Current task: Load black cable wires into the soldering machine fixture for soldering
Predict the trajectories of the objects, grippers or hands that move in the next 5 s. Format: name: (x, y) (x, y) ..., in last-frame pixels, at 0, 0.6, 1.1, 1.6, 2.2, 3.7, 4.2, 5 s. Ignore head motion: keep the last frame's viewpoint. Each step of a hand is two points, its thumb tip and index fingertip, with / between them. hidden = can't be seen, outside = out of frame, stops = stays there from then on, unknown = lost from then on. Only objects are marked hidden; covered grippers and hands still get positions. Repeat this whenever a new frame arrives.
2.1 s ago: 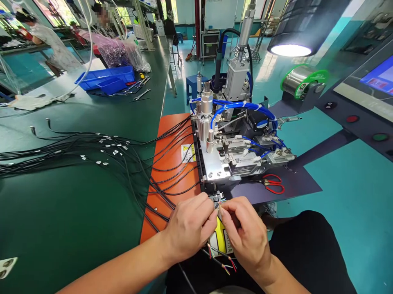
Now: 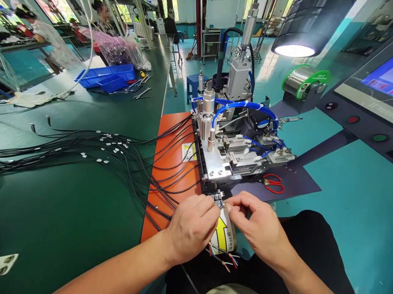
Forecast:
black cable with stripped colored wires: (221, 206) (219, 204) (218, 198) stops
left hand: (219, 215)/(213, 224) (217, 211)/(214, 218) (212, 206)/(219, 200) (207, 204)/(218, 199) stops
right hand: (227, 205)/(225, 211) (229, 201)/(224, 206) (227, 192)/(226, 200) (226, 190)/(225, 197) (226, 190)/(225, 198) (227, 191)/(225, 198) (229, 194)/(227, 194) (230, 195)/(226, 195)

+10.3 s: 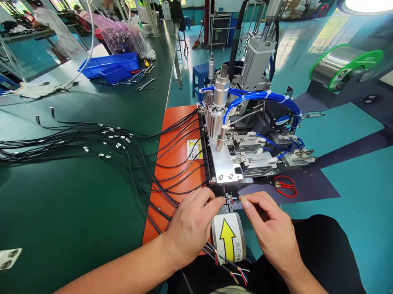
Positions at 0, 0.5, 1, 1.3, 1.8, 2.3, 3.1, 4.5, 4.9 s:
right hand: (244, 202)/(240, 201) (243, 202)/(237, 198) (238, 197)/(235, 199) (236, 196)/(233, 198) (236, 194)/(234, 197) (236, 195)/(234, 197) (236, 194)/(235, 203) (240, 197)/(234, 196) (237, 196)/(233, 200)

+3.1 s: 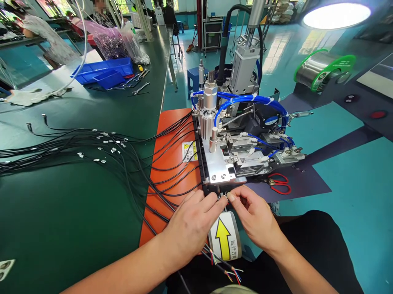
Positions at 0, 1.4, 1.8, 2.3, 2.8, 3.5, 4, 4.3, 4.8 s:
black cable with stripped colored wires: (226, 198) (225, 199) (223, 199) (217, 201) (216, 201) (213, 201) (184, 184) stops
black cable with stripped colored wires: hidden hidden hidden hidden hidden hidden (200, 238) (231, 216) (226, 206)
bunch of black cables: (158, 197) (157, 199) (157, 200) (156, 200) (154, 200) (152, 202) (142, 210) (149, 216) (152, 213)
left hand: (212, 214)/(226, 200) (213, 210)/(225, 201) (214, 210)/(225, 201) (209, 209)/(214, 208) (207, 209)/(212, 206) (193, 219)/(209, 208) (193, 226)/(192, 239) (222, 217)/(224, 221) (221, 212)/(218, 217)
right hand: (230, 194)/(229, 202) (234, 196)/(229, 195) (230, 195)/(227, 199) (230, 193)/(230, 203) (229, 193)/(230, 203) (229, 251)/(222, 253) (234, 255)/(226, 256) (253, 223)/(247, 214) (248, 220)/(241, 210)

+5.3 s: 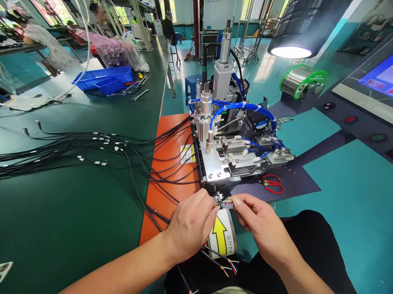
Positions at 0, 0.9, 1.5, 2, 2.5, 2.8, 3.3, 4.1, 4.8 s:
left hand: (216, 208)/(214, 214) (215, 208)/(212, 215) (215, 208)/(212, 216) (216, 209)/(214, 216) (217, 210)/(214, 219) (216, 209)/(214, 213) (215, 209)/(215, 214) (214, 206)/(217, 207) (207, 205)/(217, 199)
right hand: (234, 197)/(227, 202) (231, 207)/(229, 209) (231, 207)/(226, 210) (232, 196)/(230, 201) (223, 199)/(222, 207) (238, 192)/(233, 194) (229, 198)/(234, 212) (228, 196)/(225, 204) (227, 192)/(224, 199)

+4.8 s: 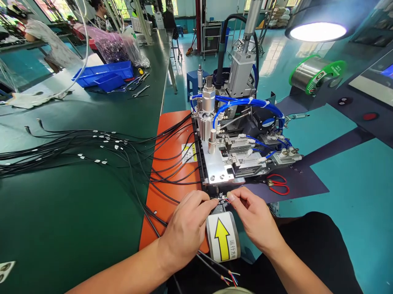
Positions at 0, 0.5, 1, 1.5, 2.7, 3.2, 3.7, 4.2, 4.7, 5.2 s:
right hand: (230, 194)/(227, 201) (229, 194)/(227, 202) (229, 193)/(227, 202) (233, 197)/(231, 200) (230, 193)/(229, 200) (232, 202)/(232, 211) (230, 202)/(229, 209) (232, 200)/(231, 207) (228, 196)/(222, 193) (229, 195)/(226, 199)

